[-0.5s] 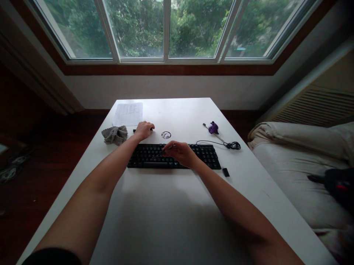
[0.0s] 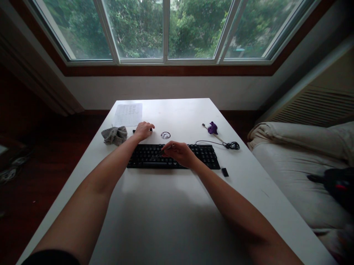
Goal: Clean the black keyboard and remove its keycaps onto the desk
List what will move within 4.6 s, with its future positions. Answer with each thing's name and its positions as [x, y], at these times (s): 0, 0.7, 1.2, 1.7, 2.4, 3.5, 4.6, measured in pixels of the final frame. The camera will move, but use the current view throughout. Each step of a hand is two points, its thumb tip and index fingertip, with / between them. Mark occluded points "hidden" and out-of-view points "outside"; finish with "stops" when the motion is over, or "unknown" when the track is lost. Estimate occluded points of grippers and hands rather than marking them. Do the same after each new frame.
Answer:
wire keycap puller with black handle: [164, 152] [168, 140] [161, 136] [157, 138] [163, 141] [163, 145] [169, 175]
left hand: [151, 132]/[155, 129] [155, 144]/[156, 142] [154, 148]/[155, 146] [154, 148]/[155, 146] [153, 149]/[155, 143] [158, 147]/[161, 148] [158, 147]/[155, 141]
right hand: [165, 152]/[163, 151] [170, 139]/[168, 139] [161, 133]/[160, 134] [157, 139]/[155, 140] [166, 140]/[167, 140] [165, 145]/[165, 143] [173, 172]/[173, 172]

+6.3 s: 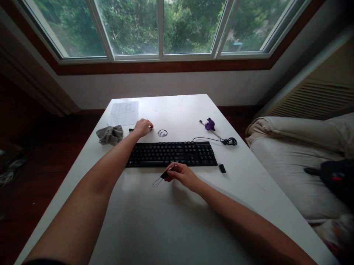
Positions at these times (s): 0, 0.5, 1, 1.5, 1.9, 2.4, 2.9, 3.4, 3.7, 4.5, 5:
wire keycap puller with black handle: [164, 175] [164, 175] [168, 141] [159, 134] [157, 139] [166, 138] [164, 141] [163, 145] [163, 146] [166, 174] [164, 179]
black keycap: hidden hidden hidden hidden hidden [157, 143] [157, 144] [156, 147] [157, 147] [145, 135] [154, 126]
left hand: [151, 129]/[153, 129] [151, 130]/[153, 127] [156, 143]/[157, 142] [156, 148]/[157, 143] [156, 148]/[157, 143] [155, 148]/[156, 140] [158, 145]/[161, 147] [158, 146]/[159, 151] [160, 147]/[159, 152] [149, 136]/[148, 135] [156, 127]/[156, 126]
right hand: [167, 173]/[167, 172] [167, 172]/[166, 172] [170, 138]/[170, 134] [158, 131]/[158, 132] [157, 139]/[156, 139] [168, 135]/[170, 137] [166, 139]/[168, 140] [167, 142]/[167, 143] [168, 143]/[167, 143] [168, 171]/[168, 171] [167, 176]/[167, 176]

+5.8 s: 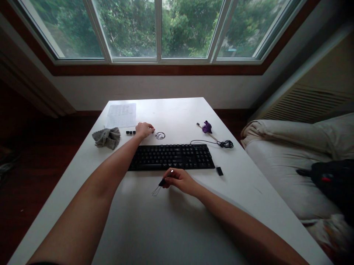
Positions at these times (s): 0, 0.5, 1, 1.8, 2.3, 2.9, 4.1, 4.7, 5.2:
wire keycap puller with black handle: [162, 183] [162, 182] [166, 179] [165, 142] [164, 141] [170, 146] [168, 154] [167, 161] [148, 199]
black keycap: hidden hidden hidden hidden hidden [162, 150] [162, 153] [158, 152] [152, 141]
left hand: [154, 129]/[153, 129] [151, 130]/[152, 129] [153, 130]/[153, 130] [161, 178]/[162, 153] [160, 178]/[162, 155] [160, 179]/[161, 155] [159, 154]/[163, 155] [158, 155]/[159, 152] [151, 146]/[154, 141]
right hand: [165, 179]/[164, 180] [165, 179]/[164, 180] [168, 173]/[167, 174] [164, 139]/[164, 139] [162, 138]/[163, 140] [171, 144]/[173, 144] [173, 158]/[171, 155] [171, 161]/[169, 158] [151, 196]/[151, 194]

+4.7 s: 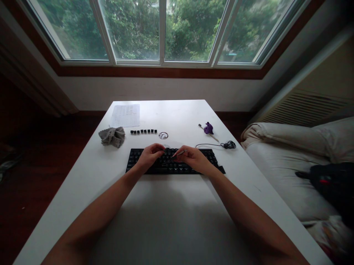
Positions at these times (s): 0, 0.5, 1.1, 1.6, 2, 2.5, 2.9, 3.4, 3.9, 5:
wire keycap puller with black handle: [174, 158] [156, 193] [159, 193] [159, 193] [158, 193] [179, 138] [175, 141] [172, 146] [177, 145] [175, 167]
black keycap: [164, 150] [157, 140] [160, 130] stops
black keycap: hidden hidden hidden hidden hidden hidden hidden hidden [167, 150] [159, 140]
left hand: [164, 153]/[164, 150] [157, 144]/[160, 140] [160, 132]/[163, 130] [160, 132]/[164, 129] [161, 133]/[165, 129] [168, 150]/[169, 147] [173, 169]/[172, 151] [169, 169]/[167, 155] [168, 164]/[165, 155] [162, 143]/[164, 137]
right hand: [177, 158]/[176, 156] [159, 190]/[158, 189] [163, 191]/[161, 190] [162, 191]/[160, 190] [162, 191]/[160, 190] [182, 135]/[185, 136] [174, 137]/[176, 138] [171, 147]/[171, 148] [180, 143]/[181, 144] [177, 166]/[177, 165]

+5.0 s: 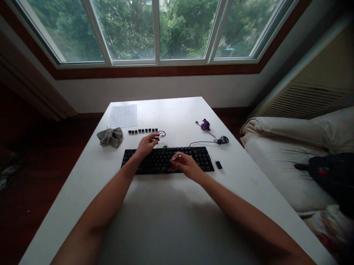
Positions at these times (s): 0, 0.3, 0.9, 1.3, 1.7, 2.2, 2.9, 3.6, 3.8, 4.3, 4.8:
wire keycap puller with black handle: [171, 163] [161, 187] [163, 185] [163, 185] [163, 185] [173, 158] [172, 141] [176, 144] [176, 141] [170, 146] [168, 150]
black keycap: [156, 138] [160, 129] stops
left hand: [158, 141]/[160, 136] [160, 131]/[162, 128] [162, 128]/[163, 128] [162, 128]/[163, 127] [160, 130]/[162, 129] [166, 171]/[166, 151] [165, 176]/[167, 153] [166, 177]/[168, 153] [168, 173]/[167, 153] [163, 156]/[166, 152] [163, 154]/[162, 153]
right hand: [172, 163]/[173, 162] [164, 184]/[164, 183] [167, 182]/[166, 181] [167, 182]/[166, 181] [167, 182]/[165, 181] [174, 153]/[173, 153] [173, 137]/[171, 134] [179, 144]/[178, 143] [180, 140]/[180, 138] [173, 144]/[171, 143] [171, 148]/[168, 146]

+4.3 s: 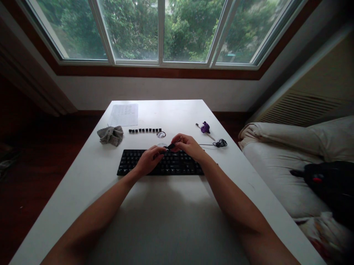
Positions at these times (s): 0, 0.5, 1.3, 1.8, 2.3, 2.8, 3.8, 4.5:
wire keycap puller with black handle: [171, 146] [168, 150] [153, 178] [145, 202] [146, 198] [146, 199] [176, 140] [176, 141]
black keycap: [165, 149] [164, 151] [155, 143] [165, 127] [167, 128] stops
left hand: [163, 155]/[166, 152] [163, 154]/[162, 153] [155, 144]/[157, 140] [165, 129]/[166, 128] [165, 129]/[167, 129] [165, 129]/[166, 128] [172, 156]/[173, 151] [172, 157]/[170, 150]
right hand: [174, 145]/[172, 143] [171, 148]/[168, 146] [157, 174]/[153, 173] [150, 197]/[144, 196] [152, 192]/[145, 193] [151, 194]/[145, 194] [179, 136]/[177, 135] [177, 138]/[175, 137]

